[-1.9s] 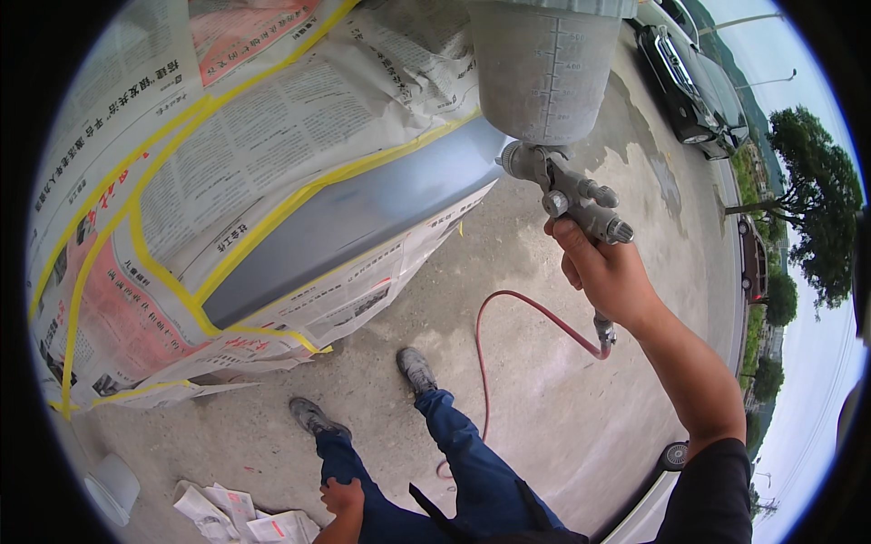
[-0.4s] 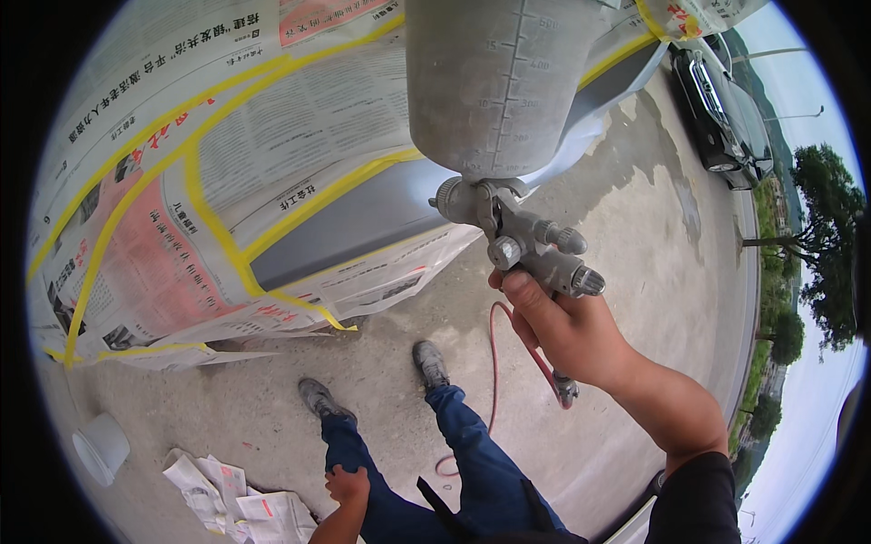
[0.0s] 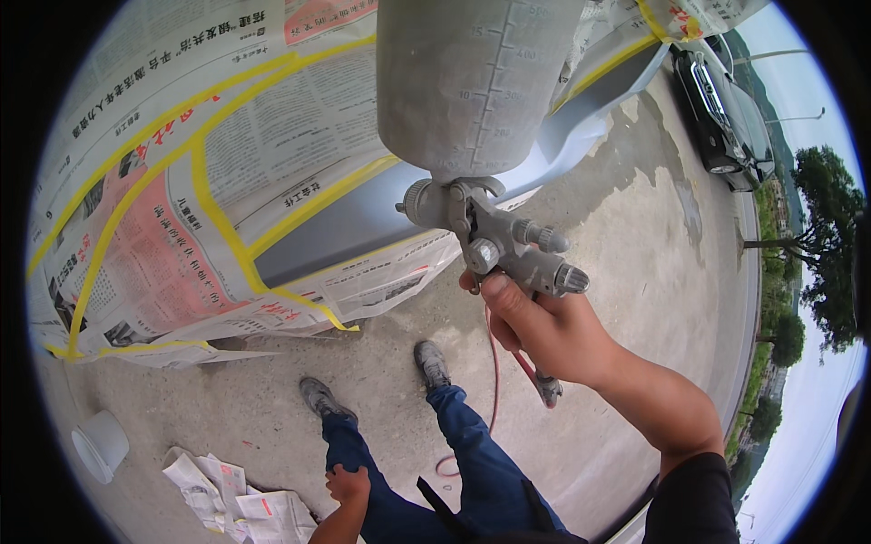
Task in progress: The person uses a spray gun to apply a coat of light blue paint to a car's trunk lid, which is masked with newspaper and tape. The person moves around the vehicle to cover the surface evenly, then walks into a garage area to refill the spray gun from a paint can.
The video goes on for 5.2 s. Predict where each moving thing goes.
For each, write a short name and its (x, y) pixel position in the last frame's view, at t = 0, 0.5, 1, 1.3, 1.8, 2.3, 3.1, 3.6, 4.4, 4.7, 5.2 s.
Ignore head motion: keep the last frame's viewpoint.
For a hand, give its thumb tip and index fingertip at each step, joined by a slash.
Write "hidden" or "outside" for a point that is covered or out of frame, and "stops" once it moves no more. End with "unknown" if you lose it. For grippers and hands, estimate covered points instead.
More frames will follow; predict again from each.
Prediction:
grey spray gun with paint cup: (465, 174) (557, 164) (519, 219) (475, 245) (412, 333) (451, 314) (419, 336) (484, 293) (588, 234) (580, 227) (614, 196)
red air hose: (494, 360) (497, 328) (486, 345) (467, 387) (400, 484) (452, 433) (422, 484) (466, 398) (514, 335) (511, 323) (519, 312)
right hand: (486, 278)/(475, 278) (554, 249)/(541, 258) (525, 300)/(510, 310) (483, 329)/(467, 328) (397, 406)/(389, 349) (425, 382)/(424, 335) (403, 397)/(394, 348) (472, 346)/(463, 332) (574, 301)/(551, 286) (571, 282)/(554, 289) (602, 247)/(590, 255)

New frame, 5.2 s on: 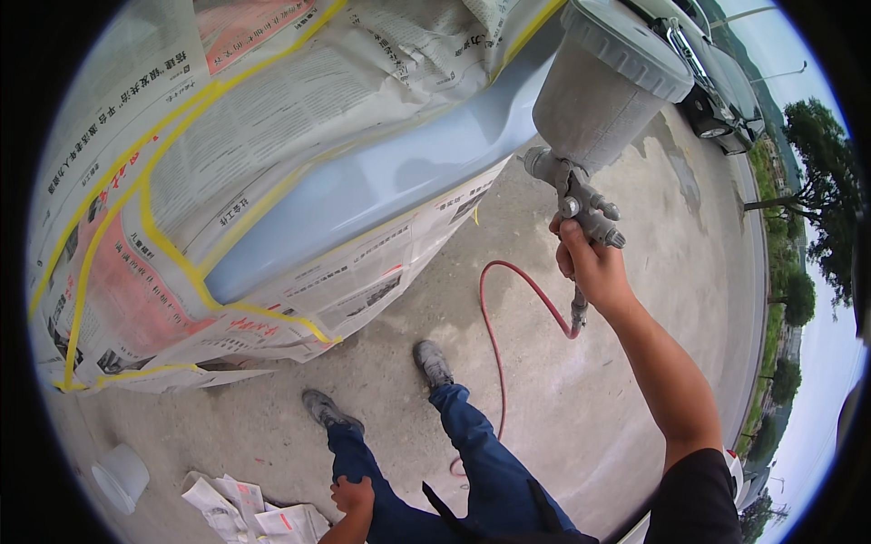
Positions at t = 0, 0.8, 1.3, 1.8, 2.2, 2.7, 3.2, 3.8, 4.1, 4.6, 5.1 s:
grey spray gun with paint cup: (574, 160) (610, 175) (617, 111) (599, 126) (591, 135) (595, 163) (599, 147) (625, 269) (568, 414) outside outside
red air hose: (483, 302) (525, 298) (640, 335) (660, 327) (665, 339) (644, 336) (630, 332) (569, 373) (555, 497) outside outside
left hand: (366, 481)/(344, 480) (364, 482)/(343, 481) (367, 527)/(377, 527) (390, 541)/(394, 538) outside outside outside outside outside outside outside
right hand: (568, 218)/(557, 230) (597, 230)/(574, 225) (615, 166)/(585, 161) (604, 190)/(584, 161) (593, 196)/(578, 166) (597, 210)/(572, 209) (597, 190)/(581, 194) (617, 324)/(598, 324) (566, 464)/(546, 456) outside outside

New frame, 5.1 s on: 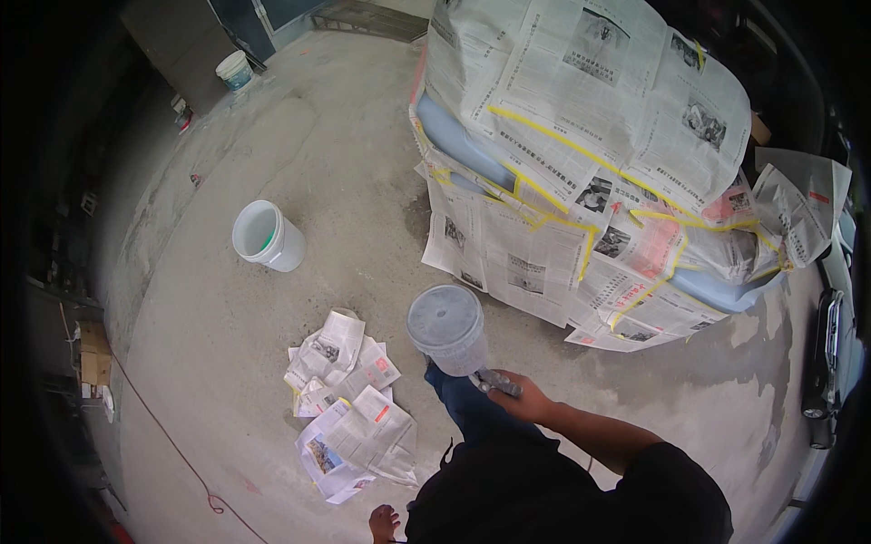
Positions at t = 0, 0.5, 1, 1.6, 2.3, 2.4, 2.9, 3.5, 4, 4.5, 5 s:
grey spray gun with paint cup: (465, 364) (429, 254) (471, 236) (479, 236) (455, 230) (455, 233) (450, 242) (454, 249) (454, 222) (448, 209) (447, 207)
red air hose: (590, 467) (496, 407) (460, 273) (452, 262) (422, 287) (426, 288) (445, 315) (457, 338) (435, 270) (423, 253) (419, 244)
left hand: (388, 507)/(390, 506) (278, 386)/(280, 388) (293, 242)/(294, 241) (366, 220)/(369, 214) (409, 245)/(414, 243) (412, 250)/(419, 247) (407, 258)/(416, 258) (411, 260)/(422, 263) (391, 217)/(399, 212) (386, 215)/(385, 212) (386, 213)/(385, 210)
right hand: (492, 393)/(485, 375) (433, 286)/(437, 273) (437, 243)/(442, 241) (444, 231)/(468, 236) (421, 241)/(441, 241) (419, 243)/(437, 243) (413, 255)/(427, 253) (412, 261)/(422, 257) (429, 228)/(431, 230) (427, 216)/(433, 216) (427, 213)/(434, 213)

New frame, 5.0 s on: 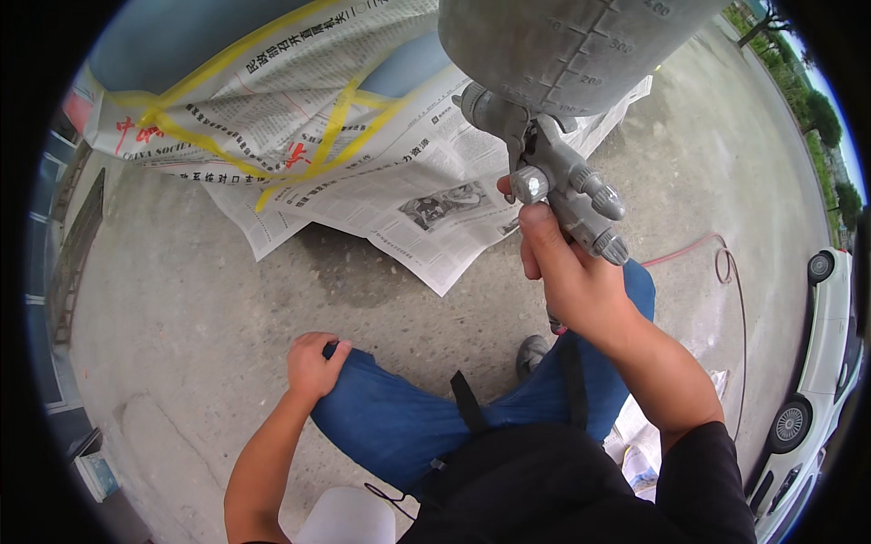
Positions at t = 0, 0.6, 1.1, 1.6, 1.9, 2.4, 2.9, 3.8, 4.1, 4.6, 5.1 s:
grey spray gun with paint cup: (540, 116) (558, 107) (501, 102) (605, 66) (614, 59) (494, 78) (648, 63) (684, 29) outside outside outside
red air hose: (724, 261) (723, 254) (730, 256) (738, 247) (740, 246) (748, 246) (752, 243) (819, 244) (830, 250) (819, 247) (839, 252)
right hand: (526, 200)/(506, 182) (526, 201)/(518, 171) (504, 203)/(504, 166) (580, 148)/(563, 136) (590, 140)/(576, 122) (513, 172)/(494, 165) (611, 128)/(583, 128) (669, 129)/(601, 112) (667, 63)/(615, 57) (681, 40)/(648, 44) (642, 70)/(598, 69)

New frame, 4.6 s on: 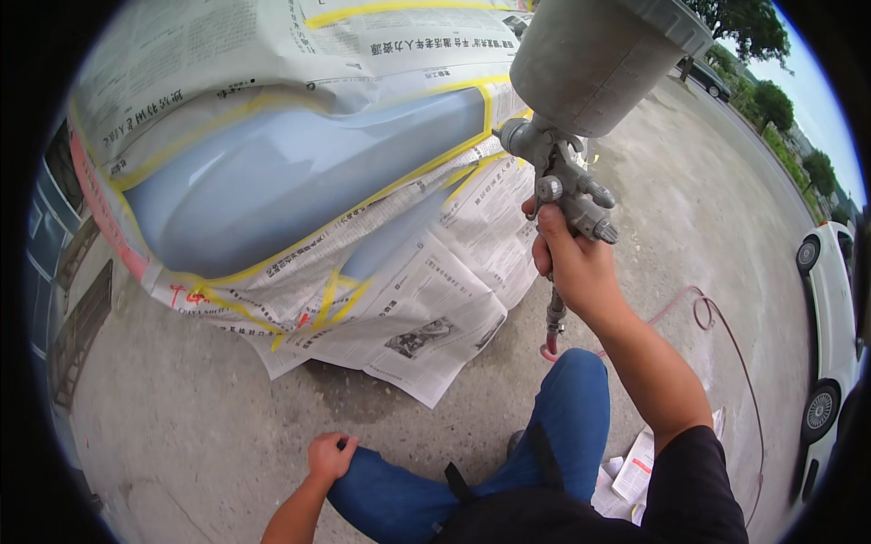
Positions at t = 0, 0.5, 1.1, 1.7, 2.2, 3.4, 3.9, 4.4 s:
grey spray gun with paint cup: (561, 133) (505, 186) (355, 285) (314, 245) (493, 150) (245, 194) (172, 176) (294, 78)
red air hose: (704, 311) (699, 323) (677, 395) (679, 438) (722, 377) (722, 461) (694, 526) (718, 484)
right hand: (548, 202)/(528, 209) (494, 268)/(475, 267) (353, 375)/(352, 312) (323, 351)/(323, 293) (484, 250)/(463, 256) (276, 314)/(280, 300) (206, 306)/(223, 275) (305, 229)/(323, 250)

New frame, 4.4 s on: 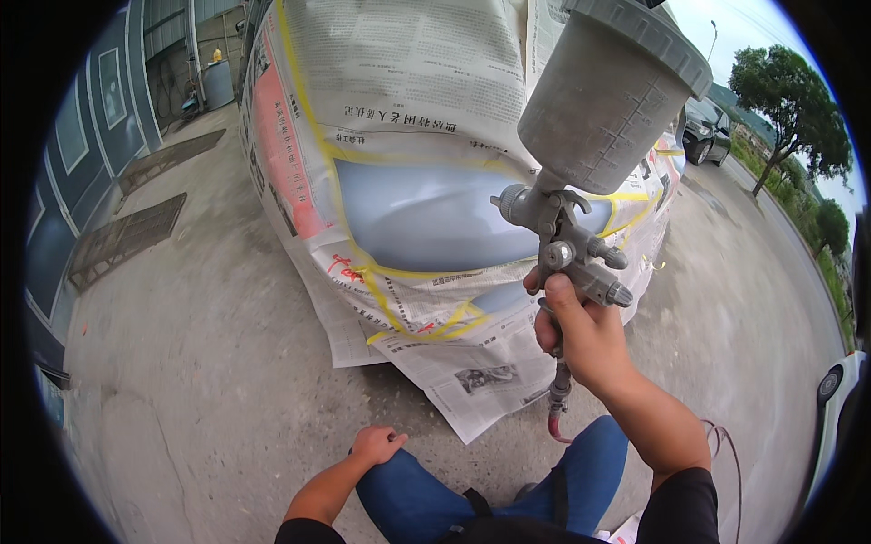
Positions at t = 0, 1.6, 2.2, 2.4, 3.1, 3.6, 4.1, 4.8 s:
grey spray gun with paint cup: (561, 184) (635, 217) (778, 260) (824, 289) (837, 264) (812, 227) (789, 193) (749, 140)
red air hose: (714, 438) (776, 253) (840, 274) (855, 293) hidden (840, 278) (798, 210) hidden
left hand: (405, 438)/(395, 439) outside outside (538, 424)/(521, 435) (722, 120)/(718, 127) (749, 114)/(745, 116) (725, 276)/(718, 282) (720, 186)/(716, 191)
right hand: (552, 272)/(531, 284) (658, 254)/(649, 265) (799, 294)/(781, 292) (834, 323)/(823, 318) (836, 274)/(830, 271) (811, 233)/(806, 231) (796, 203)/(791, 203) (757, 147)/(752, 148)

